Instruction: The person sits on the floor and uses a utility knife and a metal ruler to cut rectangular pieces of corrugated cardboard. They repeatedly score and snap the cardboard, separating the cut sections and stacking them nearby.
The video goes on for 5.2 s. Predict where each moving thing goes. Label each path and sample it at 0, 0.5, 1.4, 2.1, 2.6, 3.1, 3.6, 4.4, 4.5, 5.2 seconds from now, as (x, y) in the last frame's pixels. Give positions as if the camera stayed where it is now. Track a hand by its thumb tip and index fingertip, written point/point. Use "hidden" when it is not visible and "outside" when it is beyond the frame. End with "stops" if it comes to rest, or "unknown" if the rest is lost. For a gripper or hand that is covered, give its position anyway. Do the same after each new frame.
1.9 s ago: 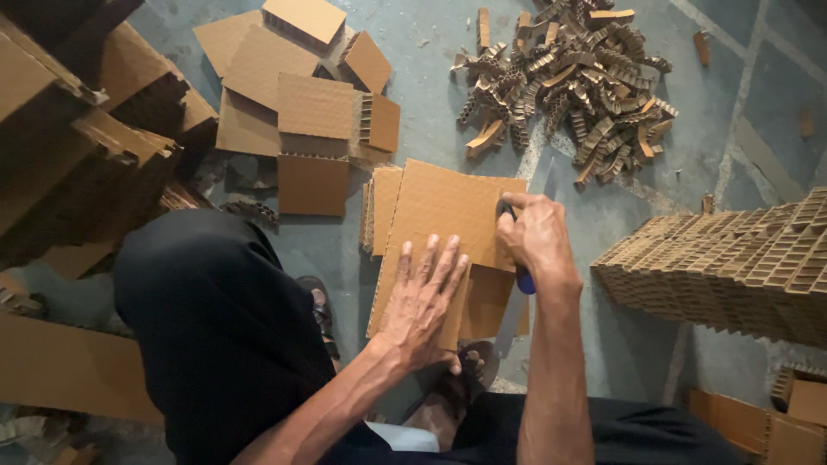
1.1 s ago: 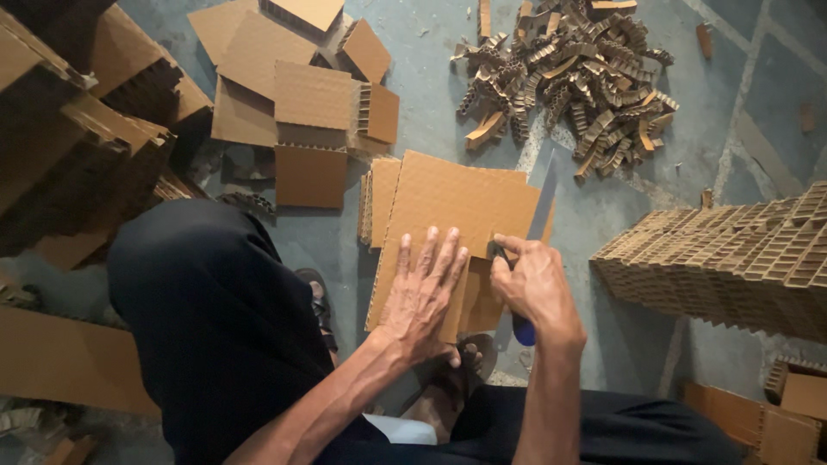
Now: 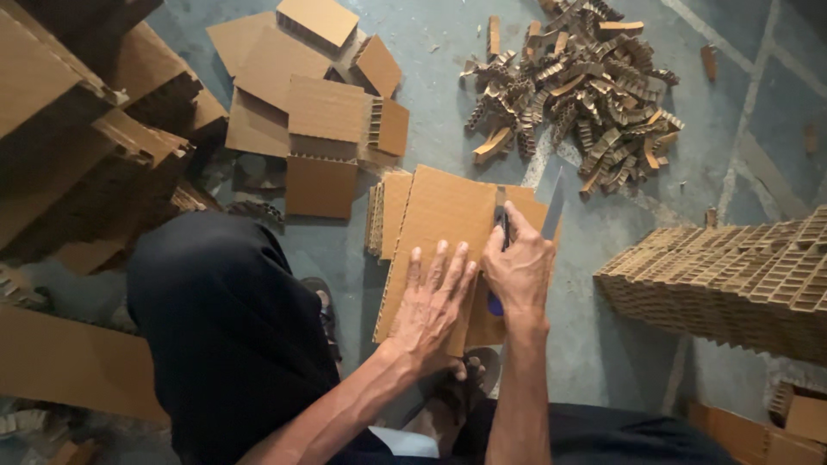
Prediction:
black and blue utility knife: (499, 245) (507, 247) (529, 259) (532, 276) (567, 362) (551, 355) (567, 361) (542, 305) stops
L-shaped honeycomb cardboard piece: (446, 238) (446, 238) (446, 238) (446, 238) (446, 238) (451, 253) (435, 235) (416, 282) (429, 296) (451, 337)
left hand: (462, 372)/(471, 260) (459, 330)/(477, 247) (460, 378)/(469, 263) (458, 377)/(470, 263) (475, 333)/(472, 241) (480, 278)/(471, 179) (445, 218)/(400, 196) (382, 265)/(382, 243) (386, 278)/(386, 256) (413, 328)/(427, 309)
right hand: (499, 228)/(509, 202) (502, 221)/(502, 199) (520, 238)/(531, 211) (516, 246)/(501, 235) (527, 335)/(548, 318) (497, 325)/(527, 310) (509, 334)/(527, 316) (587, 313)/(571, 287) (622, 337)/(591, 300) (517, 417)/(520, 361)

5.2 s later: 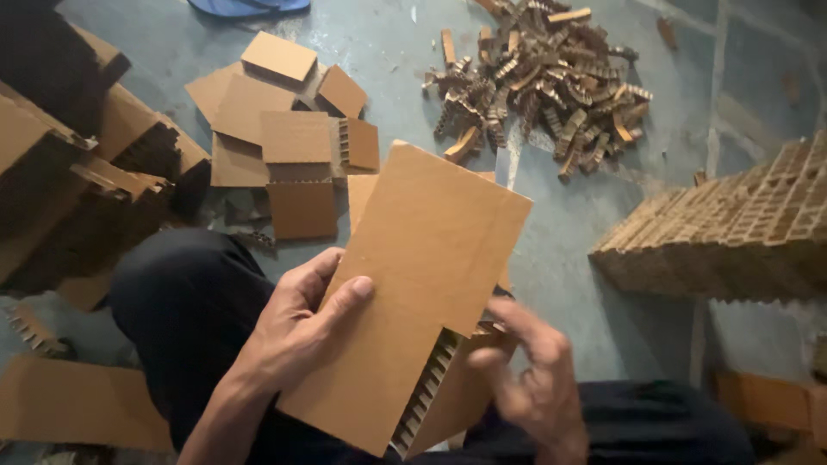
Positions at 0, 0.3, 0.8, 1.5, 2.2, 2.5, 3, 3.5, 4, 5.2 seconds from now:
L-shaped honeycomb cardboard piece: (413, 297) (426, 323) (445, 327) (448, 327) (445, 318) (441, 331) (428, 329) (460, 323) (455, 349) (457, 350)
narrow honeycomb cardboard strip: hidden hidden hidden hidden hidden hidden hidden (453, 330) (489, 357) (488, 308)
left hand: (365, 284)/(383, 272) (389, 293)/(413, 286) (418, 317)/(436, 314) (423, 317)/(435, 304) (425, 352)/(410, 327) (424, 366)/(419, 326) (410, 350)/(410, 310) (418, 396)/(413, 318) (470, 426)/(463, 380) (474, 399)/(464, 351)
right hand: (473, 350)/(478, 307) (460, 392)/(452, 346) (600, 357)/(536, 312) (588, 335)/(523, 301) (549, 303)/(498, 282) (546, 307)/(497, 310) (559, 332)/(509, 290) (482, 354)/(482, 307) (464, 386)/(468, 324) (505, 317)/(492, 306)

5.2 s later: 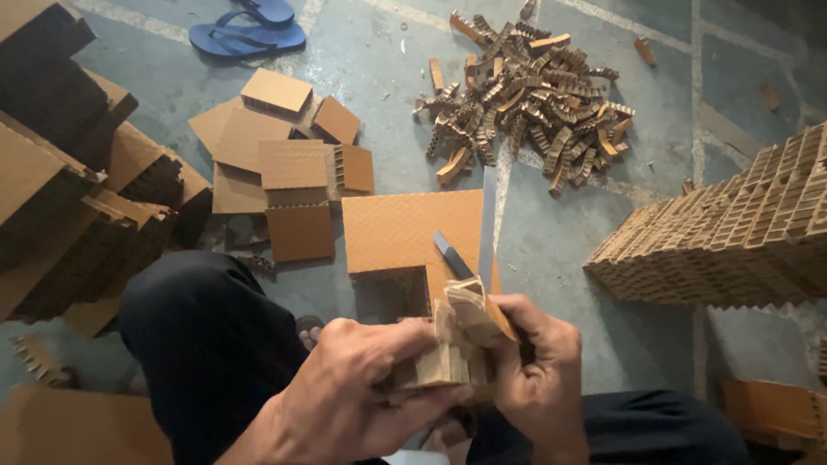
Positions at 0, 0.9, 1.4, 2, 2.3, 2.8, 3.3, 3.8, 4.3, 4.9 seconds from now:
L-shaped honeycomb cardboard piece: (446, 355) (458, 351) (456, 335) (470, 320) (453, 305) (427, 277) (399, 300) (403, 301) (400, 302) (381, 295)
narrow honeycomb cardboard strip: (476, 314) (525, 269) (485, 277) (427, 153) (396, 88) stops
narrow honeycomb cardboard strip: hidden hidden hidden hidden hidden (511, 312) (494, 300) (506, 305) (526, 293) (510, 303)
left hand: (457, 400)/(447, 354) (459, 407)/(463, 352) (456, 376)/(450, 325) (444, 370)/(440, 321) (434, 363)/(434, 305) (353, 320)/(351, 234) (427, 380)/(430, 351) (432, 384)/(441, 361) (427, 392)/(432, 384) (402, 377)/(419, 353)
right hand: (491, 322)/(478, 312) (509, 284)/(494, 296) (520, 331)/(509, 299) (646, 296)/(643, 272) (513, 329)/(528, 276) (503, 322)/(509, 299) (488, 315)/(505, 294) (499, 311)/(496, 296) (523, 283)/(510, 287) (498, 323)/(501, 322)

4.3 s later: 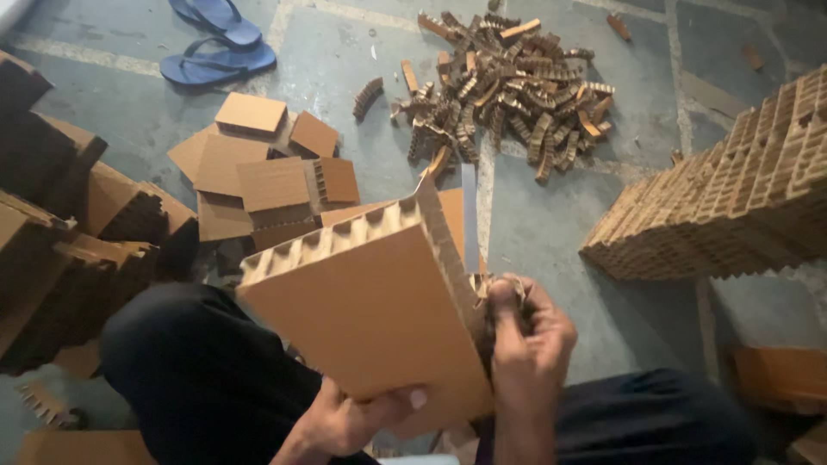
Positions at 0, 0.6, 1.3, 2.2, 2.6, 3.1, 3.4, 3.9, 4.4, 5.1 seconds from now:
L-shaped honeycomb cardboard piece: (375, 316) (360, 312) (359, 325) (423, 316) (422, 307) (418, 309) (418, 309) (420, 327) (409, 294) (428, 206)
narrow honeycomb cardboard strip: (501, 294) (487, 306) hidden hidden hidden hidden hidden hidden hidden hidden
narrow honeycomb cardboard strip: hidden hidden hidden hidden hidden (437, 342) (445, 348) (461, 332) (761, 351) hidden
left hand: (409, 404)/(412, 396) (385, 391)/(403, 364) (353, 411)/(381, 383) (392, 359)/(405, 315) (405, 347)/(398, 317) (438, 400)/(428, 355) (443, 404)/(418, 383) (443, 409)/(446, 357) (401, 383)/(373, 281) (310, 221)/(333, 128)
right hand: (497, 285)/(485, 290) (475, 328)/(480, 326) (793, 194)/(820, 157) (492, 305)/(499, 261) (486, 322)/(534, 270) (436, 362)/(449, 310) (445, 357)/(456, 317) (455, 324)/(458, 321) (662, 270)/(653, 246) (448, 314)/(444, 280)

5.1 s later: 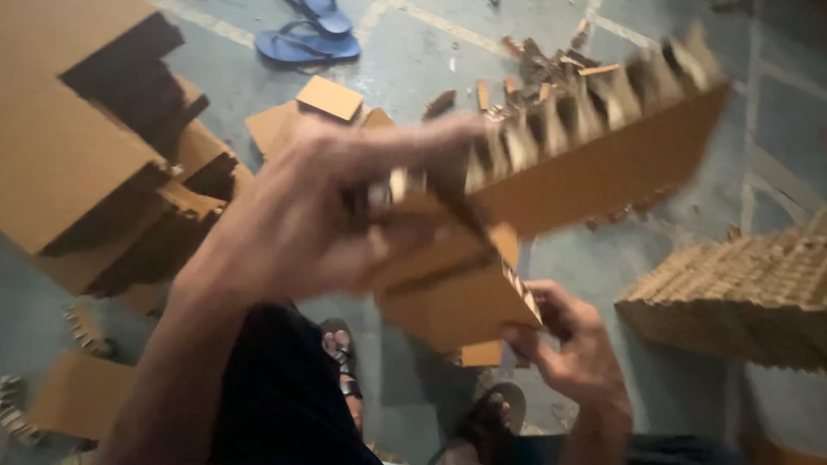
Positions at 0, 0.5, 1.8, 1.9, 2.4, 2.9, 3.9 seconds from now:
black and blue utility knife: (511, 319) (511, 319) (486, 255) (475, 247) (467, 228) (477, 241) (506, 330)
L-shaped honeycomb cardboard piece: (498, 220) (426, 163) (268, 158) stops
left hand: (439, 215)/(496, 133) (281, 15)/outside (428, 283)/(436, 200) (425, 282)/(439, 200) (423, 274)/(438, 196) (429, 276)/(437, 196) (432, 278)/(443, 200)
right hand: (502, 329)/(502, 295) (482, 142)/(456, 157) (483, 266)/(488, 243) (475, 251)/(480, 227) (468, 233)/(471, 216) (469, 224)/(462, 209) (498, 336)/(502, 328)

